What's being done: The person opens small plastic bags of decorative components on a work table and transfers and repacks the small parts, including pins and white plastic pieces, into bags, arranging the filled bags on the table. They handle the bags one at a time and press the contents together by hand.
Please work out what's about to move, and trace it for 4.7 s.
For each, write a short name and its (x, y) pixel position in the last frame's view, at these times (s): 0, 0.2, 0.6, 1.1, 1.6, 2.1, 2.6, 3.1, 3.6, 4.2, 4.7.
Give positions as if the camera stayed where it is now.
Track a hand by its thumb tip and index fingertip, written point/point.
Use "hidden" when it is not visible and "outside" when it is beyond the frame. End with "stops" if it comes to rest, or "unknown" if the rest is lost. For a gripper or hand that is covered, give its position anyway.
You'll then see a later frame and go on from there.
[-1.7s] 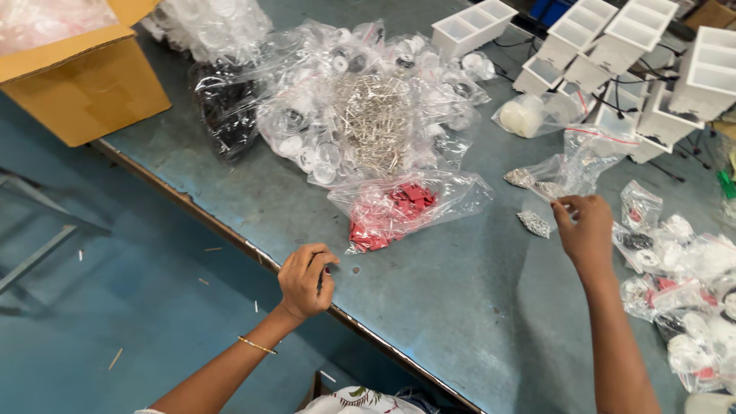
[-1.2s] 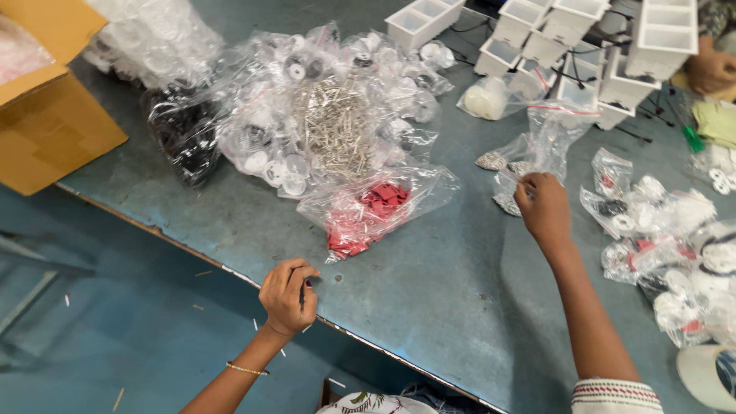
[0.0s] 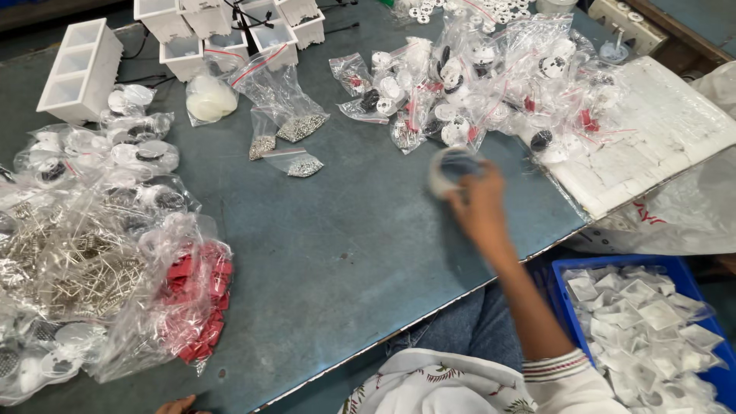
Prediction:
roll of clear tape: (455, 173) (365, 192) (288, 205) stops
small zip bag of red and metal parts: (408, 127) (408, 127) (410, 120) (356, 192) (356, 192) (356, 192) (356, 192) (365, 180) stops
small zip bag of red and white parts: (432, 92) (432, 92) (422, 92) (402, 93) (276, 160) stops
small zip bag with red clip: (351, 75) (351, 75) (351, 75) (351, 75) (351, 75) (335, 80) (361, 168) (362, 161) (365, 154) stops
left hand: (180, 396)/(181, 388) (198, 387)/(201, 379) (334, 229)/(337, 224) (355, 222)/(360, 224) (362, 226)/(370, 234) stops
right hand: (449, 197)/(461, 184) (369, 218)/(377, 200) (392, 146)/(408, 124) (407, 114)/(417, 97) (346, 101)/(357, 87) (329, 77)/(336, 74) (368, 183)/(370, 163) (371, 186)/(368, 163) (406, 132)/(420, 108) (403, 95)/(414, 70) (418, 74)/(428, 66)

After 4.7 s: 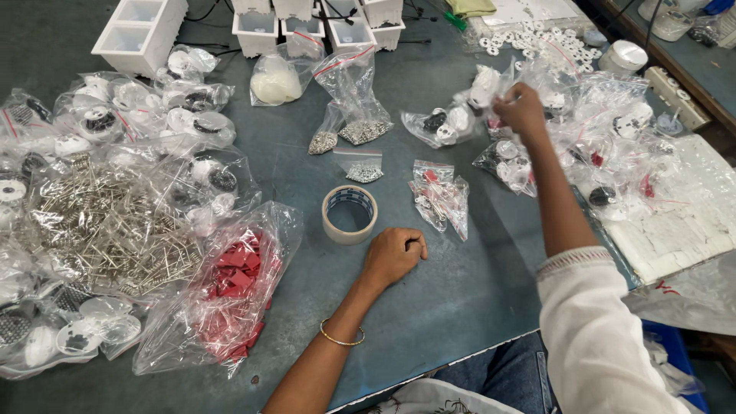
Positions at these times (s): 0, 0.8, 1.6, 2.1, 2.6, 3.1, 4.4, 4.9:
small zip bag of red and metal parts: (429, 205) (429, 205) (426, 195) (413, 136) (392, 129) (399, 134) stops
small zip bag of red and white parts: (455, 207) (455, 207) (455, 211) (432, 159) (418, 155) (428, 158) stops
small zip bag with red clip: (432, 175) (432, 175) (427, 171) (423, 146) (418, 123) (429, 126) stops
left hand: (414, 246)/(422, 254) (414, 244)/(422, 253) (414, 244)/(423, 250) (412, 244)/(421, 252) (407, 249)/(415, 254) (405, 252)/(413, 256) (400, 252)/(408, 259) (398, 252)/(405, 259)
right hand: (490, 103)/(503, 98) (482, 131)/(494, 115) (434, 217)/(421, 175) (421, 149)/(418, 119) (403, 148)/(425, 98) (590, 155)/(610, 156) (524, 190)/(535, 191) (671, 177)/(682, 145)

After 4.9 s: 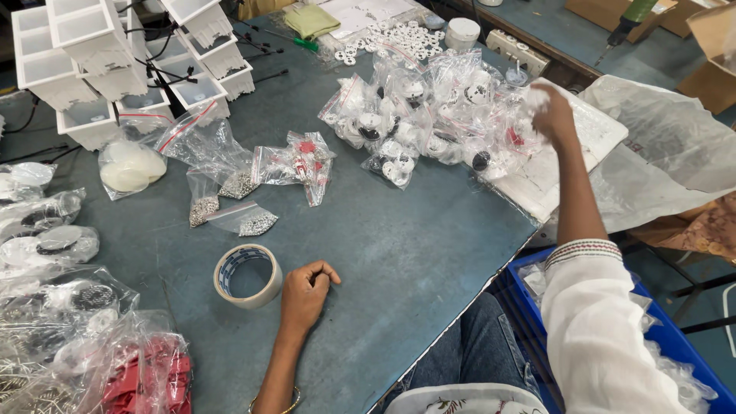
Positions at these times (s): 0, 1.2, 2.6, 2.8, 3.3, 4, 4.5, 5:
bunch of small bags with red parts: (514, 137) (524, 161) (545, 169) (544, 167) (519, 145) (541, 119) (481, 118) (384, 122)
right hand: (531, 115)/(527, 86) (499, 151)/(511, 136) (540, 169)/(547, 152) (526, 169)/(539, 144) (501, 141)/(498, 118) (538, 90)/(529, 82) (463, 107)/(459, 99) (366, 109)/(358, 103)

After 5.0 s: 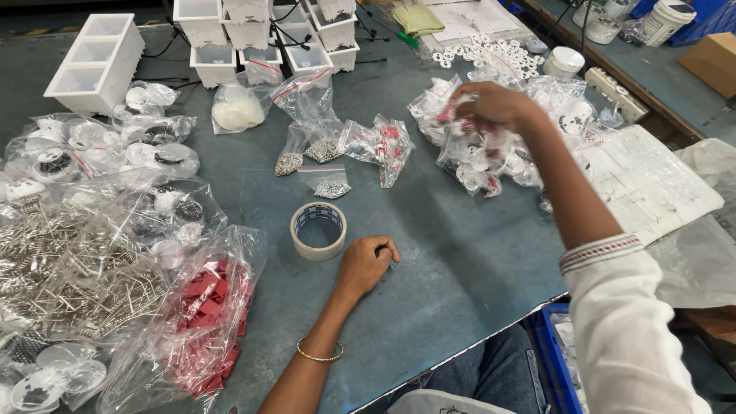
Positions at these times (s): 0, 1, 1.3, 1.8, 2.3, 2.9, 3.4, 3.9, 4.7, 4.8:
bunch of small bags with red parts: (477, 129) (408, 130) stops
clear bag of white plastic discs: hidden (503, 131) (498, 172) (483, 197) (449, 144) (388, 194) (14, 210) outside outside outside
left hand: (385, 252)/(394, 257) (387, 251)/(396, 257) (387, 252)/(395, 258) (387, 251)/(396, 257) (397, 231)/(375, 201) (393, 207)/(393, 195) (67, 213)/(5, 203) outside outside outside
right hand: (459, 113)/(451, 105) (503, 129)/(516, 124) (497, 168)/(503, 145) (483, 190)/(492, 179) (448, 135)/(449, 126) (414, 171)/(415, 193) (406, 169)/(408, 188) stops

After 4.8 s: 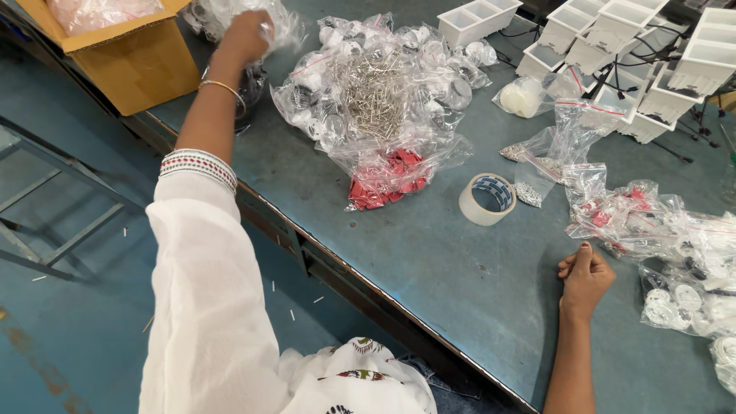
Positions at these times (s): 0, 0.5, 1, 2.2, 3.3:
left hand: (283, 36)/(287, 18) (334, 134)/(331, 58) (317, 110)/(318, 96) (289, 63)/(277, 65) (325, 112)/(316, 77)

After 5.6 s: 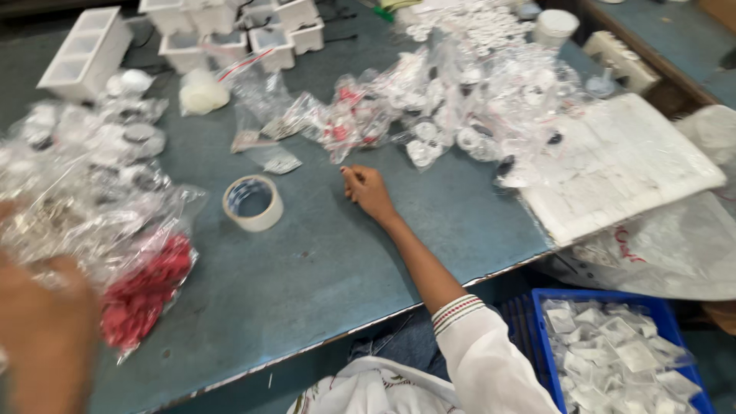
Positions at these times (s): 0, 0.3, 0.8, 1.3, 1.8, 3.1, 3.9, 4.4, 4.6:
roll of clear tape: (252, 202) (252, 202) (314, 196) (315, 188) (637, 148) (615, 142) hidden hidden hidden
tall zip bag of metal screws: (265, 98) (265, 98) (265, 98) (265, 98) (265, 98) (265, 98) (265, 98) (261, 118) (245, 108)
right hand: (344, 169)/(347, 186) (347, 167)/(350, 184) (330, 199)/(324, 178) (319, 212)/(321, 187) (605, 145)/(661, 149) (419, 96)/(428, 63) (272, 155)/(237, 88) (264, 121)/(259, 113) (241, 100)/(242, 88)

